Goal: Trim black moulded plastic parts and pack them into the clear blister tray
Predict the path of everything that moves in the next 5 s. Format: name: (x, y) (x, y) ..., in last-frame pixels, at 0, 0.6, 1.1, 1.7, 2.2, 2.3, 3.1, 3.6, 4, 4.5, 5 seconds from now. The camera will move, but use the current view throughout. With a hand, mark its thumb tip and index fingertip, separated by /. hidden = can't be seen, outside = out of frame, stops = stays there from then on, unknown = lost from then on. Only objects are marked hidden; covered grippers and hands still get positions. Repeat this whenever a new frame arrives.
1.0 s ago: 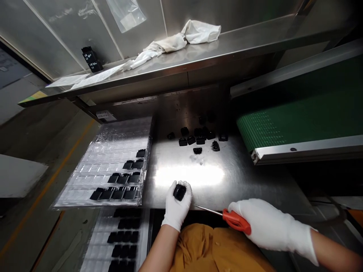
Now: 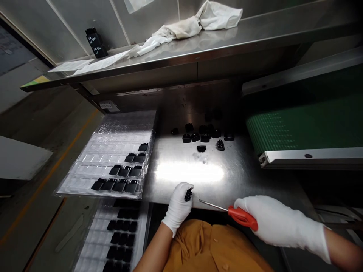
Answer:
black moulded plastic connector housing: (188, 194) (189, 194) (183, 191) (181, 199) (182, 207) (182, 208) (182, 214) (187, 213) (192, 214) (199, 210) (199, 216)
red air blow gun: (242, 217) (246, 220) (248, 217) (253, 231) (241, 198) (232, 194) (227, 190) (233, 185) (237, 183) (238, 180) (236, 179)
left hand: (192, 196)/(195, 187) (193, 194)/(196, 187) (193, 190)/(190, 186) (179, 188)/(179, 187) (171, 191)/(184, 189) (166, 191)/(184, 190) (164, 191)/(189, 194) (172, 186)/(195, 196) (177, 187)/(203, 196) (219, 219)/(208, 205) (194, 207)/(204, 207)
right hand: (253, 222)/(248, 223) (255, 223)/(253, 227) (259, 225)/(258, 229) (257, 234)/(259, 241) (241, 198)/(240, 200) (231, 194)/(231, 196) (219, 193)/(215, 183) (245, 192)/(230, 176) (248, 188)/(232, 173) (245, 182)/(235, 171) (240, 183)/(233, 170)

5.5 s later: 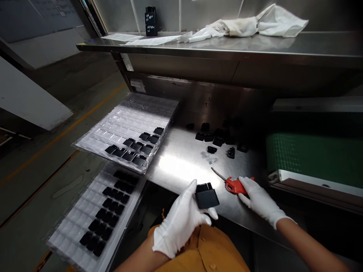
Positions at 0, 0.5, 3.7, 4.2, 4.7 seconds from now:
black moulded plastic connector housing: (206, 196) (204, 200) (202, 196) (201, 202) (209, 219)
right hand: (240, 191)/(238, 178) (241, 193)/(239, 179) (197, 196)/(210, 195) (217, 188)/(211, 197) (204, 220)/(211, 213)

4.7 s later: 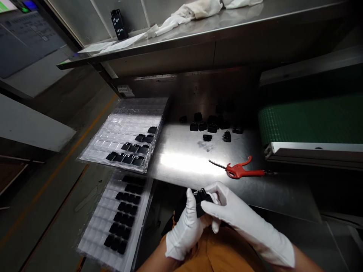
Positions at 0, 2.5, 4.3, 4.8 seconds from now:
black moulded plastic connector housing: (202, 201) (206, 178) (206, 186) (215, 208)
right hand: (196, 203)/(204, 196) (191, 131)/(187, 134) (214, 175)/(207, 176) (219, 197)/(210, 196)

